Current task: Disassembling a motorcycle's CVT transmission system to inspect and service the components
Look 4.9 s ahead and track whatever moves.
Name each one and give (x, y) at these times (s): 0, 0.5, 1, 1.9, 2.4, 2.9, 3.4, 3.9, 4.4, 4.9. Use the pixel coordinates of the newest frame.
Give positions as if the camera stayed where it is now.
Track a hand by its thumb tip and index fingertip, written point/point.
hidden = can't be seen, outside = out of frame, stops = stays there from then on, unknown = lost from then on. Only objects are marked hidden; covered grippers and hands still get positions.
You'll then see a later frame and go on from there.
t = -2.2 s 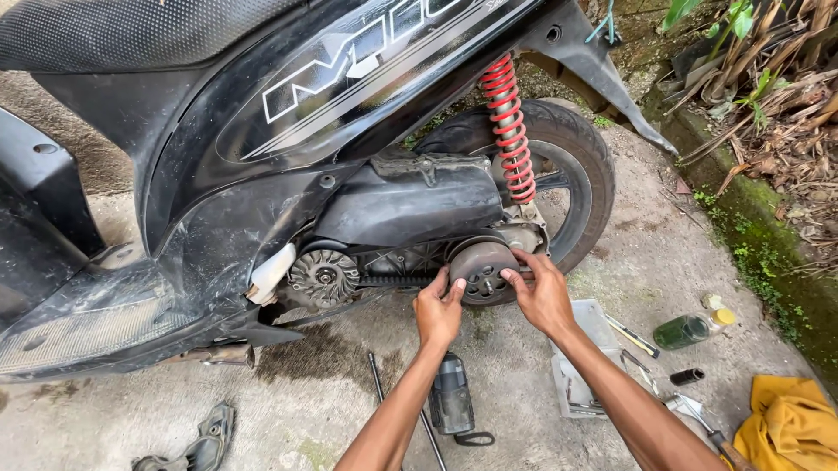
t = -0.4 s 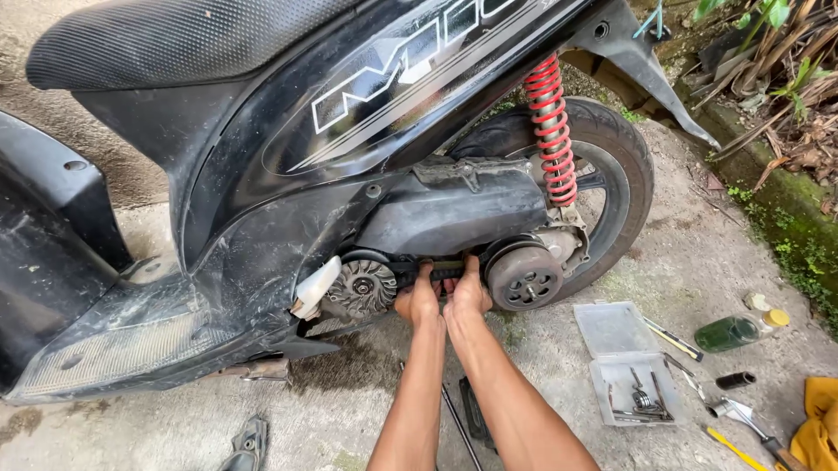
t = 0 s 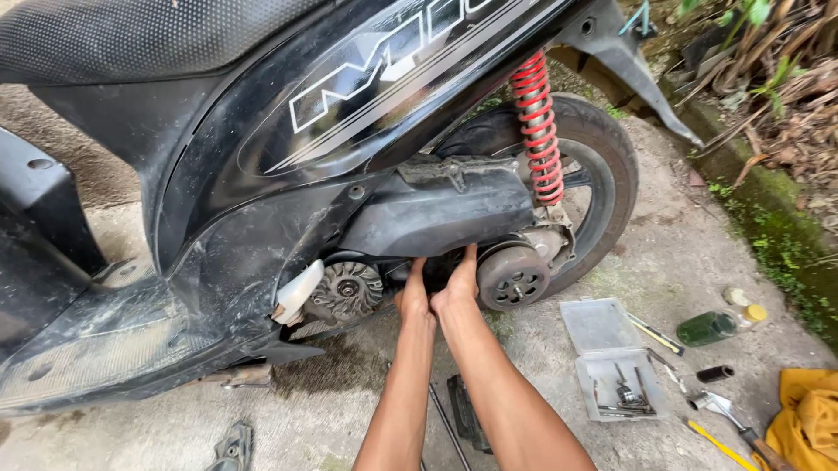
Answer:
cordless impact wrench: (462, 408) (462, 408) (467, 410) (478, 414) (405, 385) (368, 352) (406, 369) (488, 375) (495, 385) (498, 433)
chrome socket: hidden hidden hidden (466, 367) (383, 339) (345, 305) (390, 323) (485, 329) (494, 336) (447, 332)
black drive belt: (439, 271) (406, 276) (402, 277) (426, 303) stops
left hand: (424, 256)/(416, 280) (422, 281)/(421, 280) (426, 274)/(422, 284) (468, 352)/(473, 364) (373, 324)/(394, 316) (339, 311)/(354, 307) (383, 311)/(398, 320) (478, 313)/(485, 326) (485, 323)/(493, 334) (439, 313)/(451, 318)
right hand: (470, 225)/(459, 265) (484, 230)/(467, 268) (479, 235)/(466, 278) (453, 433)/(460, 421) (420, 407)/(422, 359) (367, 383)/(370, 358) (411, 397)/(405, 371) (480, 396)/(484, 380) (494, 411)/(499, 403) (496, 426)/(497, 411)

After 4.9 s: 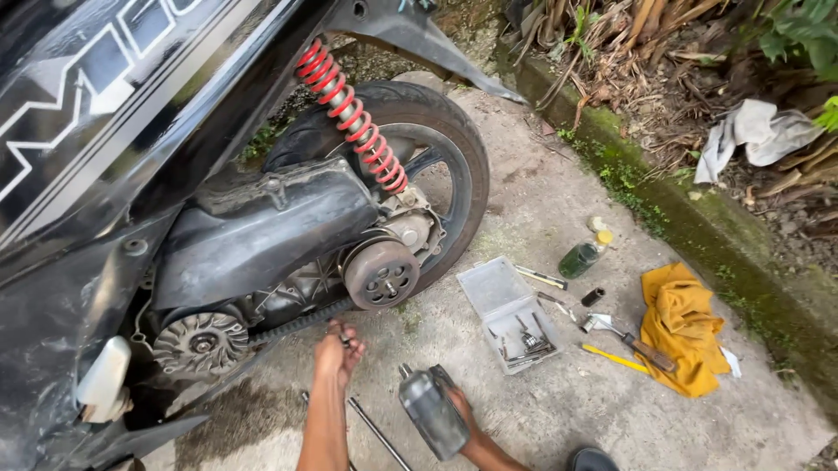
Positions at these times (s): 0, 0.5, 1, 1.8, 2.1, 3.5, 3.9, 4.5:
cordless impact wrench: (433, 412) (441, 398) (447, 396) (447, 396) (447, 396) (447, 396) (448, 394) (404, 382)
chrome socket: (344, 340) (437, 310) (479, 310) (593, 307) (582, 305) (557, 314) stops
chrome socket: (588, 324) (588, 324) (588, 324) hidden hidden (400, 326) (366, 329) (368, 343)
left hand: (335, 324)/(348, 325) (442, 314)/(446, 314) (485, 324)/(482, 309) (476, 317)/(460, 310) (453, 335)/(444, 344) (384, 326)/(395, 322) (338, 329)/(351, 332) (333, 335)/(348, 333)
right hand: (423, 408)/(420, 394) (432, 403)/(427, 389) (481, 388)/(465, 344) (592, 313)/(589, 303) (578, 315)/(578, 304) (423, 328)/(410, 325) (421, 422)/(422, 397) (411, 440)/(412, 433)

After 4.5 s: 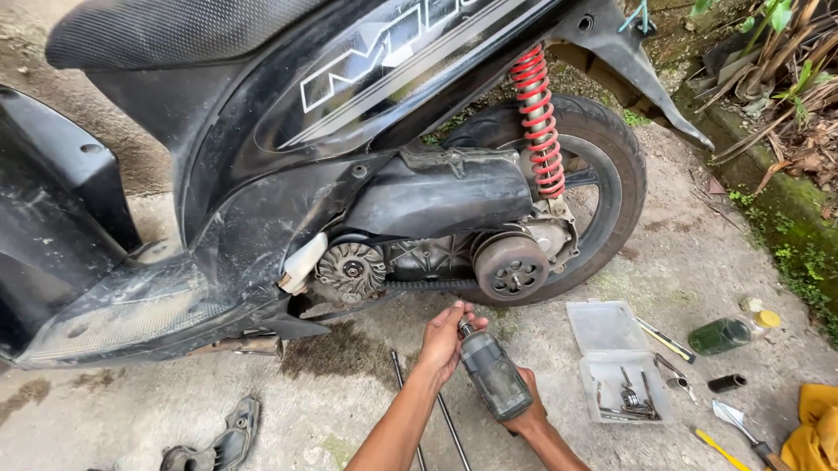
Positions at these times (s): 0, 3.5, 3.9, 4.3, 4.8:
cordless impact wrench: (494, 375) (511, 386) (485, 369) (381, 343) (384, 312)
chrome socket: (465, 327) (468, 335) (447, 314) (365, 293) (364, 264)
left hand: (457, 302)/(469, 306) (464, 315)/(477, 328) (430, 298)/(460, 307) (343, 291)/(366, 292) (341, 278)/(341, 275)

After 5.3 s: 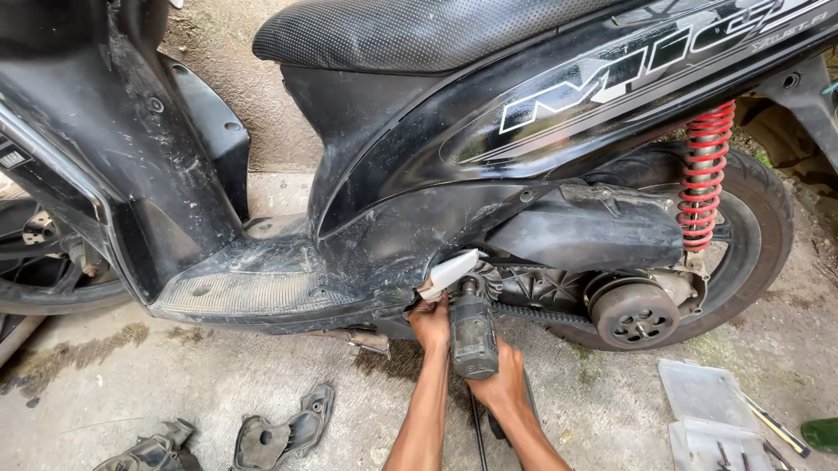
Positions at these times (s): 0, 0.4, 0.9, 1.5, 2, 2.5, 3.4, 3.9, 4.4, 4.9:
cordless impact wrench: (473, 336) (472, 339) (476, 339) (484, 346) (502, 368) (548, 383) (568, 394) (586, 398) (590, 401) (597, 410)
chrome socket: (469, 287) (469, 288) (472, 290) (475, 295) (484, 312) (505, 377) (520, 387) (536, 392) hidden hidden
left hand: (443, 294)/(441, 293) (443, 295)/(442, 295) (444, 298)/(443, 294) (451, 294)/(463, 316) (471, 299)/(482, 308) (504, 354)/(513, 360) (514, 369)/(520, 374) (523, 371)/(531, 377) (491, 368)/(495, 374) (486, 388)/(494, 381)
right hand: (477, 364)/(478, 355) (481, 365)/(480, 358) (472, 367)/(478, 360) (481, 369)/(481, 361) (496, 393)/(497, 386) (538, 416)/(541, 414) (548, 424)/(544, 424) (562, 426)/(553, 422) (566, 428)/(565, 435) (578, 432)/(578, 444)

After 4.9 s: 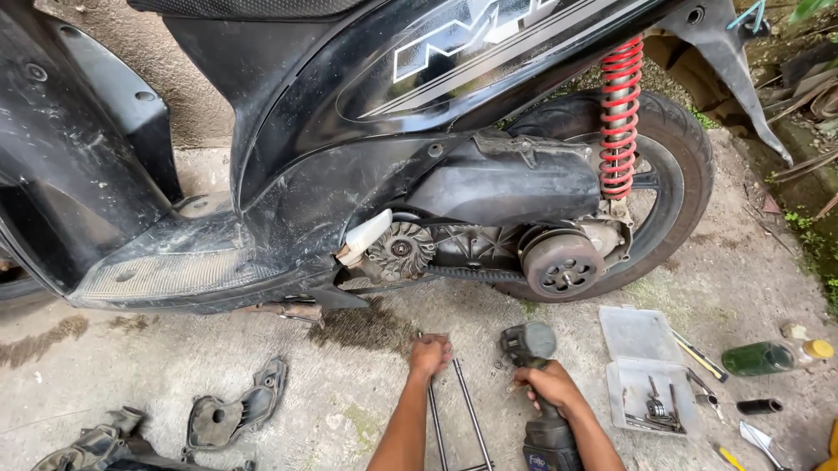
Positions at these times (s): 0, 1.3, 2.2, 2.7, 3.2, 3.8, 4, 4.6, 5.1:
cordless impact wrench: (530, 351) (487, 377) (544, 362) (527, 361) stops
chrome socket: hidden (484, 330) (525, 319) (509, 311) stops
round metal ratchet washer: (401, 247) (401, 247) (401, 247) (401, 247) (396, 243) (418, 263) (485, 272) (641, 396) (640, 392)
left hand: (439, 343)/(446, 337) (477, 314)/(484, 339) (515, 300)/(528, 321) (409, 268)/(408, 262) (393, 253)/(387, 246) (417, 263)/(414, 256) (469, 268)/(461, 248) (379, 252)/(359, 246) (370, 238)/(376, 244)
right hand: (519, 374)/(520, 384) (538, 368)/(537, 357) (574, 337)/(567, 328) (414, 265)/(410, 249) (407, 249)/(405, 239) (424, 267)/(425, 257) (496, 279)/(504, 266) (652, 400)/(653, 398) (434, 266)/(441, 244)

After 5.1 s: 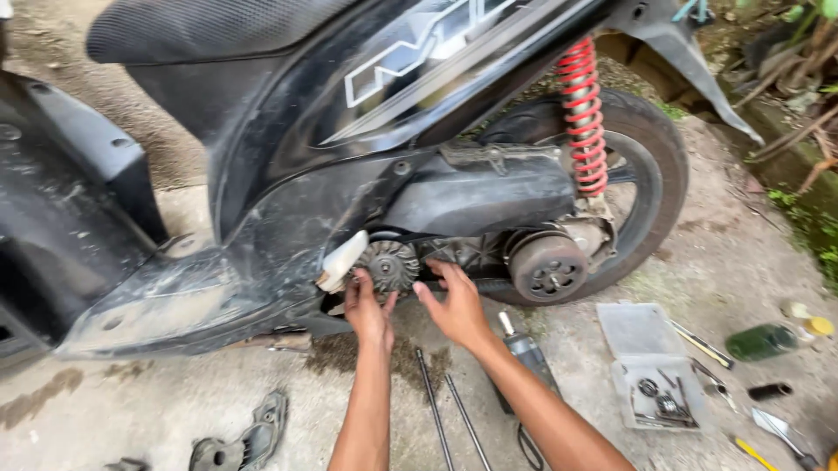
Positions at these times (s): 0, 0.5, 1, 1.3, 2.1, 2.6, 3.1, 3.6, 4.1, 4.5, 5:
finned variator drive face: (386, 267) (388, 276) (441, 288) (600, 304) (646, 342) (633, 329) stops
black drive belt: (487, 284) (487, 284) (384, 280) (442, 285) (456, 291) (451, 308) (447, 304) (448, 301) (561, 280) stops
left hand: (359, 266)/(366, 271) (362, 276)/(364, 276) (358, 276)/(360, 274) (390, 277)/(368, 277) (386, 281)/(376, 274) (406, 287)/(393, 283) (412, 284)/(404, 277) (401, 290)/(387, 288) (366, 261)/(355, 262) (373, 258)/(367, 265) (372, 262)/(370, 264)
right hand: (422, 287)/(427, 264) (407, 278)/(413, 261) (460, 279)/(457, 262) (612, 284)/(602, 278) (661, 345)/(661, 358) (664, 276)/(676, 269) (581, 254)/(570, 244) (583, 253)/(587, 242) (397, 255)/(403, 236) (392, 249)/(403, 227) (386, 250)/(393, 226)

